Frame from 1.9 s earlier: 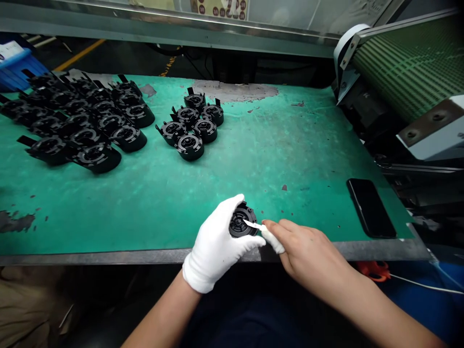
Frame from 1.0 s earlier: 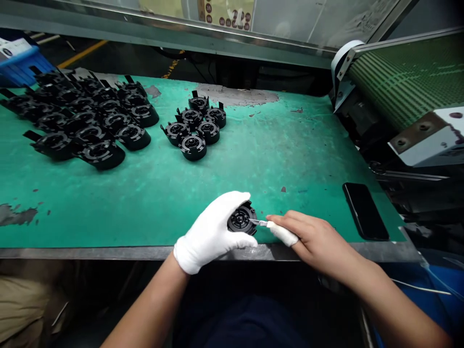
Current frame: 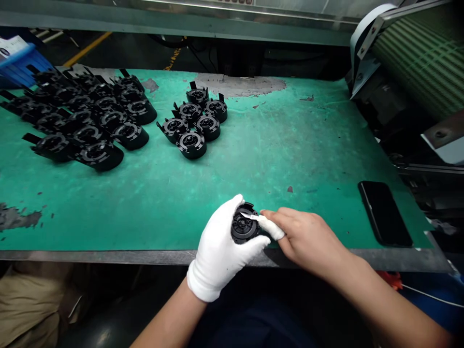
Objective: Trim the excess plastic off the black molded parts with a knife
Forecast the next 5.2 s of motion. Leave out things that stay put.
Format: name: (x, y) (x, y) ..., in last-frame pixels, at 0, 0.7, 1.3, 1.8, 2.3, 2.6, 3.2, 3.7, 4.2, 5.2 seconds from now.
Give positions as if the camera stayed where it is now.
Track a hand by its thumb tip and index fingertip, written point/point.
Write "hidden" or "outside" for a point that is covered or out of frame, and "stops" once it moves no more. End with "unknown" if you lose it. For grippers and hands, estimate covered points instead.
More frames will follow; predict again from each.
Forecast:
round black molded plastic part: (244, 223) (245, 225) (245, 225) (247, 225) (245, 227) (245, 226) (245, 227) (244, 225) (244, 227) (254, 225)
small trimming knife: (255, 217) (260, 213) (260, 231) (261, 225) (260, 229) (269, 213) (262, 215) (266, 235) (260, 233) (273, 235)
left hand: (265, 238)/(241, 200) (266, 242)/(240, 200) (269, 240)/(241, 200) (268, 245)/(241, 200) (268, 247)/(242, 202) (268, 246)/(244, 209) (265, 241)/(247, 213) (266, 241)/(248, 214) (267, 239)/(250, 215) (269, 243)/(247, 203)
right hand: (281, 229)/(261, 214) (287, 229)/(267, 215) (280, 248)/(265, 245) (286, 242)/(268, 239) (292, 238)/(285, 244) (294, 226)/(272, 220) (286, 218)/(267, 214) (291, 244)/(270, 240) (284, 246)/(266, 242) (297, 251)/(274, 236)

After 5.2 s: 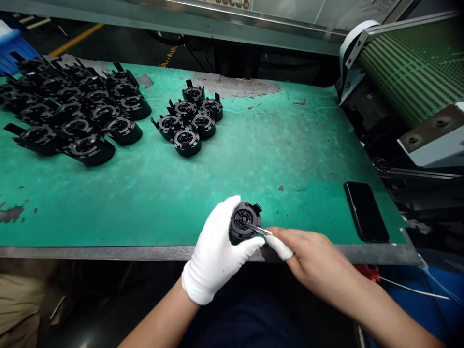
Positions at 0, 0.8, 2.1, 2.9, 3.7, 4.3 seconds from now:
small trimming knife: (263, 231) (252, 218) (266, 228) (260, 223) (268, 224) (275, 228)
left hand: (258, 239)/(238, 200) (252, 242)/(229, 208) (261, 237)/(238, 201) (262, 237)/(243, 207) stops
right hand: (284, 245)/(264, 232) (265, 233)/(251, 218) (285, 248)/(266, 231) (278, 233)/(267, 220) (286, 236)/(270, 223) (292, 241)/(277, 227)

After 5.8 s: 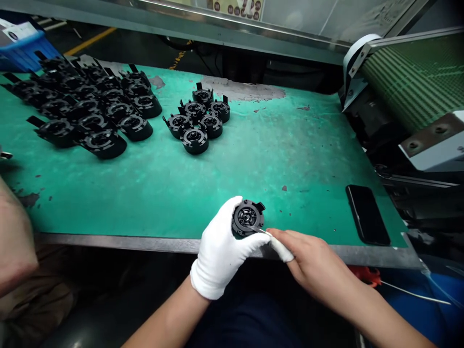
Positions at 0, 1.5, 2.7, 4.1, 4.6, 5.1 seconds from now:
small trimming knife: (265, 233) (262, 233) (262, 218) (260, 215) (270, 227) (265, 229)
left hand: (265, 234)/(240, 200) (263, 236)/(242, 196) (255, 228)/(241, 194) (257, 226)/(240, 197) (253, 234)/(238, 192) (251, 234)/(245, 192)
right hand: (286, 249)/(265, 233) (284, 247)/(260, 241) (279, 227)/(266, 214) (279, 226)/(265, 212) (290, 241)/(270, 225) (288, 244)/(265, 229)

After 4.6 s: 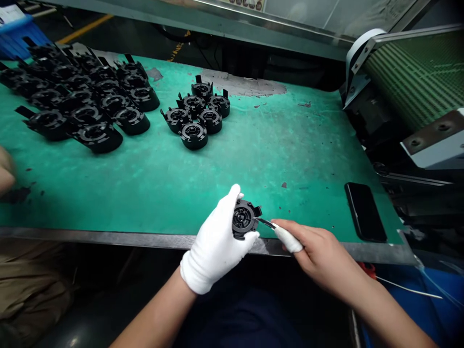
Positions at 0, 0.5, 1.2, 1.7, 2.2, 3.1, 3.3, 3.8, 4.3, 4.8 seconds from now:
round black molded plastic part: (244, 218) (245, 218) (249, 219) (249, 219) (242, 216) (242, 217) (236, 211) (227, 202) stops
small trimming knife: (270, 224) (265, 226) (262, 231) (266, 228) (251, 249) (303, 223) (315, 216) (248, 216) (248, 214) (252, 207)
left hand: (253, 232)/(238, 189) (251, 231)/(245, 189) (250, 234)/(259, 192) (254, 234)/(253, 195) (255, 228)/(234, 195) (253, 230)/(234, 197) (229, 223)/(229, 189) (238, 215)/(221, 177) stops
right hand: (290, 239)/(270, 223) (288, 241)/(264, 227) (291, 246)/(263, 231) (288, 243)/(267, 240) (252, 266)/(245, 263) unknown

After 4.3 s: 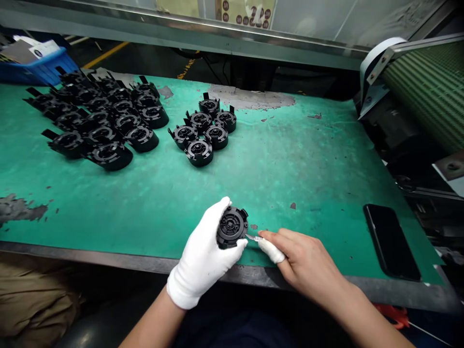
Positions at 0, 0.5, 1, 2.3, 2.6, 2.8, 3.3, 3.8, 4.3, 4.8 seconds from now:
round black molded plastic part: (232, 226) (231, 229) (247, 289) (249, 284) (246, 285) (260, 312) (242, 298) (237, 290) stops
small trimming knife: (254, 239) (259, 232) (277, 300) (263, 282) (270, 303) (288, 301) (271, 295) (256, 289) (254, 282) (253, 283)
left hand: (241, 238)/(228, 201) (242, 239)/(227, 201) (244, 286)/(244, 257) (256, 301)/(249, 269) (250, 292)/(248, 268) (251, 338)/(243, 273) (244, 300)/(244, 268) (242, 290)/(246, 274) (239, 291)/(247, 280) (240, 291)/(249, 281)
right hand: (276, 246)/(258, 234) (272, 248)/(259, 231) (263, 316)/(255, 280) (272, 289)/(265, 314) (261, 315)/(257, 274) (278, 310)/(265, 283) unknown

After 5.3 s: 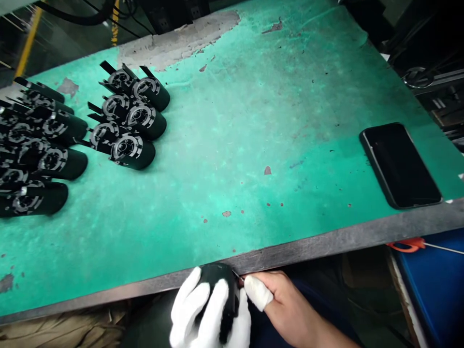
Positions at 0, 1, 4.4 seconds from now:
round black molded plastic part: (218, 292) (219, 296) (136, 114)
left hand: (229, 288)/(227, 286) (229, 296)/(233, 299) unknown

